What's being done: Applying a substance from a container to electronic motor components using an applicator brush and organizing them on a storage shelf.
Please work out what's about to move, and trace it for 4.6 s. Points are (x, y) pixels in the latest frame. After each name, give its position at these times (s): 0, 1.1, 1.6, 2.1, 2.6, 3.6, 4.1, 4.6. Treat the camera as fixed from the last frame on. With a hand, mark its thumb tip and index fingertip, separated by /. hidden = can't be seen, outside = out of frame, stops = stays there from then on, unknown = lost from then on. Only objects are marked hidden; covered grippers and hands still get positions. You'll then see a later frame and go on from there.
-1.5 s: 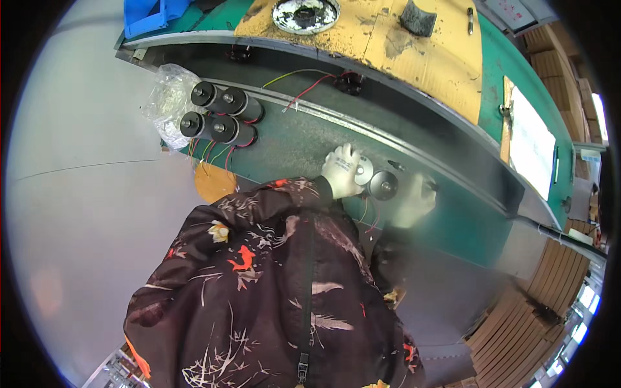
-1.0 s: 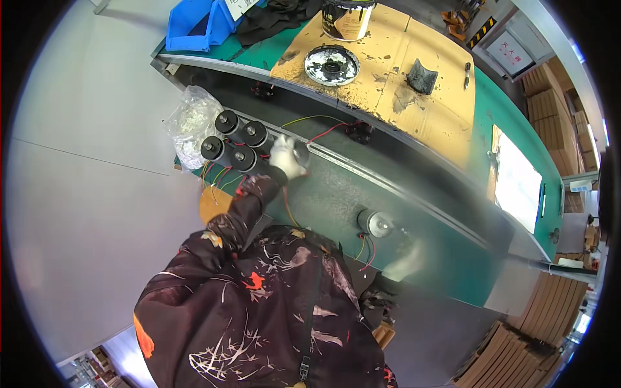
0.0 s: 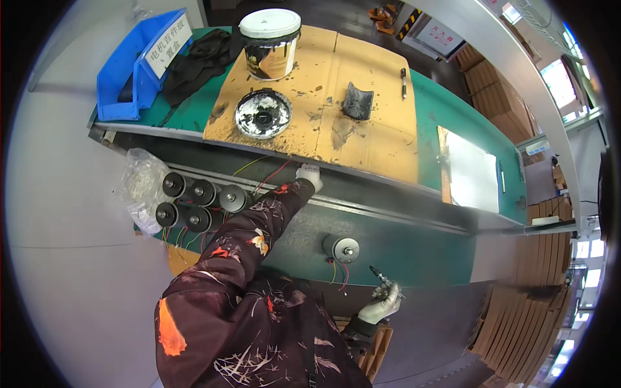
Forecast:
black applicator brush: (384, 280) (363, 258) (302, 93) (295, 91) (298, 89) (319, 215) (322, 226) (322, 226)
left hand: (317, 180)/(315, 170) (304, 227)/(298, 206) (281, 245)/(277, 215) (276, 244)/(273, 227) (270, 260)/(264, 254) (238, 259)/(232, 259) stops
right hand: (400, 286)/(391, 283) (375, 252)/(369, 254) (294, 89)/(300, 91) (284, 88)/(292, 90) (285, 90)/(295, 91) (317, 209)/(320, 208) (324, 221)/(327, 221) (322, 223)/(325, 222)

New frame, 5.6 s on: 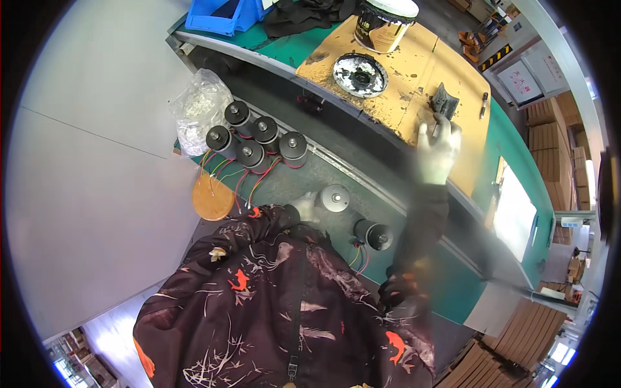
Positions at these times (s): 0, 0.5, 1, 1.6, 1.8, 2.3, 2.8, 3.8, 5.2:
grey cylindrical motor with wires: (294, 148) (294, 148) (301, 176) (303, 267) (322, 298) (407, 328) (432, 351) (429, 380) outside
grey cylindrical motor with wires: (335, 199) (323, 195) (316, 215) (259, 327) (249, 336) (314, 355) (358, 358) (360, 345) (360, 345)
left hand: (317, 220)/(316, 191) (270, 166)/(282, 171) (282, 147)/(296, 155) (298, 235)/(296, 233) (316, 262)/(311, 261) (403, 306)/(398, 301) (434, 339)/(432, 331) (433, 380)/(430, 374) outside/(309, 387)
right hand: (425, 127)/(438, 116) (335, 204)/(313, 204) (339, 217)/(333, 209) (263, 340)/(268, 332) (250, 353)/(259, 343) (311, 368)/(311, 359) (355, 365)/(353, 357) (374, 347)/(367, 345) outside

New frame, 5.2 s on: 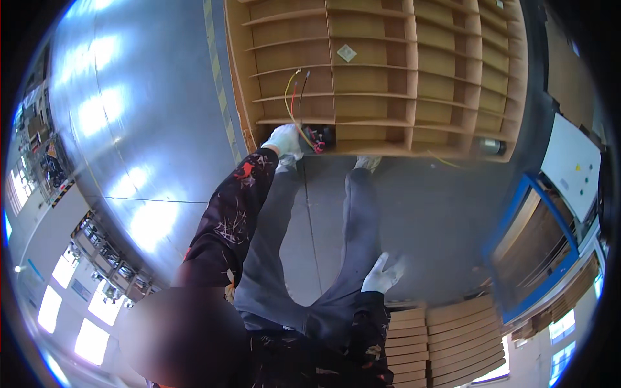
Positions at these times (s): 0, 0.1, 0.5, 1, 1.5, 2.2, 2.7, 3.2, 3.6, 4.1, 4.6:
left hand: (297, 155)/(296, 137) (300, 150)/(299, 133) (316, 213)/(315, 198) (392, 262)/(393, 245) (413, 216)/(396, 212) unknown
right hand: (386, 255)/(403, 255) (380, 256)/(398, 256) (371, 255)/(389, 253) (412, 256)/(413, 259) (584, 266)/(586, 259) unknown

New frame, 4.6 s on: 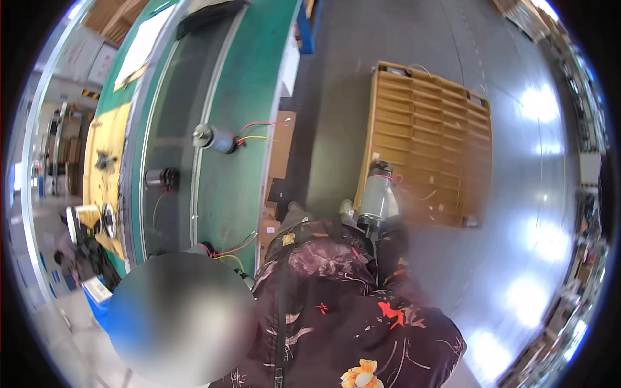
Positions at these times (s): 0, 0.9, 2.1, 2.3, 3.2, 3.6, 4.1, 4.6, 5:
grey cylindrical motor with wires: (375, 197) (389, 232) (386, 199) (381, 202) (384, 195) stops
grey cylindrical motor with wires: (256, 242) (343, 157) (390, 184) stops
left hand: (236, 268)/(242, 264) (337, 163)/(333, 162) (381, 192)/(382, 181) (381, 192)/(382, 184) (377, 204)/(375, 209) (404, 201)/(403, 205) (394, 212)/(388, 212) (366, 218)/(359, 218) (363, 216)/(358, 212)
right hand: (388, 187)/(370, 187) (400, 233)/(389, 227) (389, 194)/(389, 203) (384, 195)/(382, 205) (385, 212)/(382, 213) (392, 219)/(392, 215) (378, 223)/(376, 222) (374, 225)/(378, 218) (364, 222)/(368, 216)

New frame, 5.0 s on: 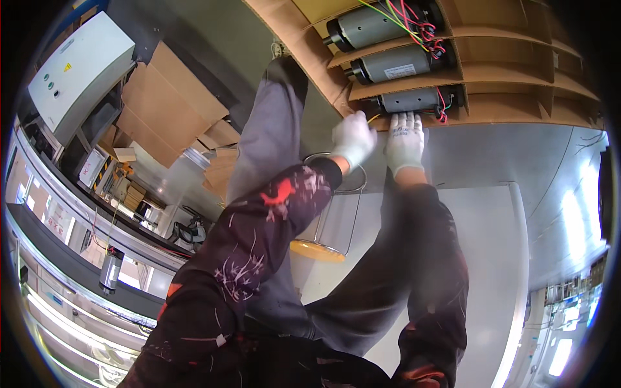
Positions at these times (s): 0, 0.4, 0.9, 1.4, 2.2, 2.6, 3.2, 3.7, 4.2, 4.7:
left hand: (375, 129)/(362, 120) (385, 178)/(376, 162) (386, 133)/(376, 106) (391, 127)/(392, 90) (396, 119)/(400, 99) (389, 77)/(384, 50) (383, 82)/(381, 52) (374, 123)/(374, 93) (384, 144)/(388, 128) (235, 240)/(224, 223)
right hand: (389, 133)/(394, 111) (409, 133)/(415, 114) (429, 69)/(446, 45) (404, 102)/(412, 79) (409, 99)/(413, 87) (414, 54)/(420, 28) (405, 74)/(402, 53) (403, 69)/(414, 54) (422, 99)/(425, 64) (474, 253)/(474, 253)

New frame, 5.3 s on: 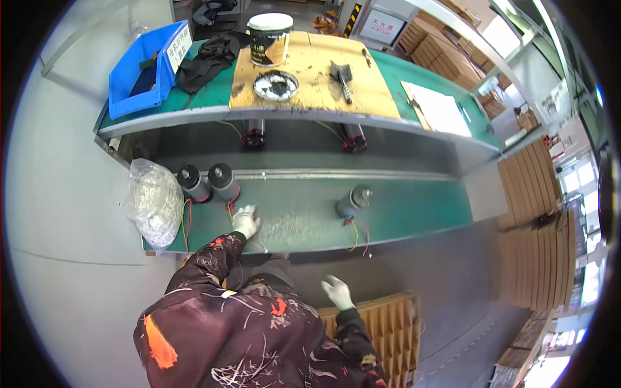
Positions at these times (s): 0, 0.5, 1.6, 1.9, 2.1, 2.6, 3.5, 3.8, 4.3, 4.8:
black applicator brush: (344, 88) (344, 88) (344, 88) (344, 88) (344, 88) (344, 88) (338, 91) (356, 80) (295, 66) (297, 141)
grey cylindrical motor with wires: (354, 137) hidden hidden hidden (310, 161) (296, 207) (283, 188) stops
left hand: (258, 220)/(254, 207) (224, 228)/(215, 222) (252, 251)/(246, 248) (277, 197)/(270, 197) (284, 178)/(281, 180) (301, 189)/(284, 182) (256, 226)/(247, 226) (239, 265)/(245, 265) (246, 286)/(248, 292) (261, 288)/(260, 294)
right hand: (324, 283)/(328, 277) (358, 158)/(363, 148) (357, 167)/(361, 163) (310, 152)/(315, 151) (287, 182)/(295, 181) (292, 222)/(295, 222) (347, 102)/(334, 97) (350, 72)/(352, 67) (293, 59)/(298, 61) (300, 128)/(303, 127)

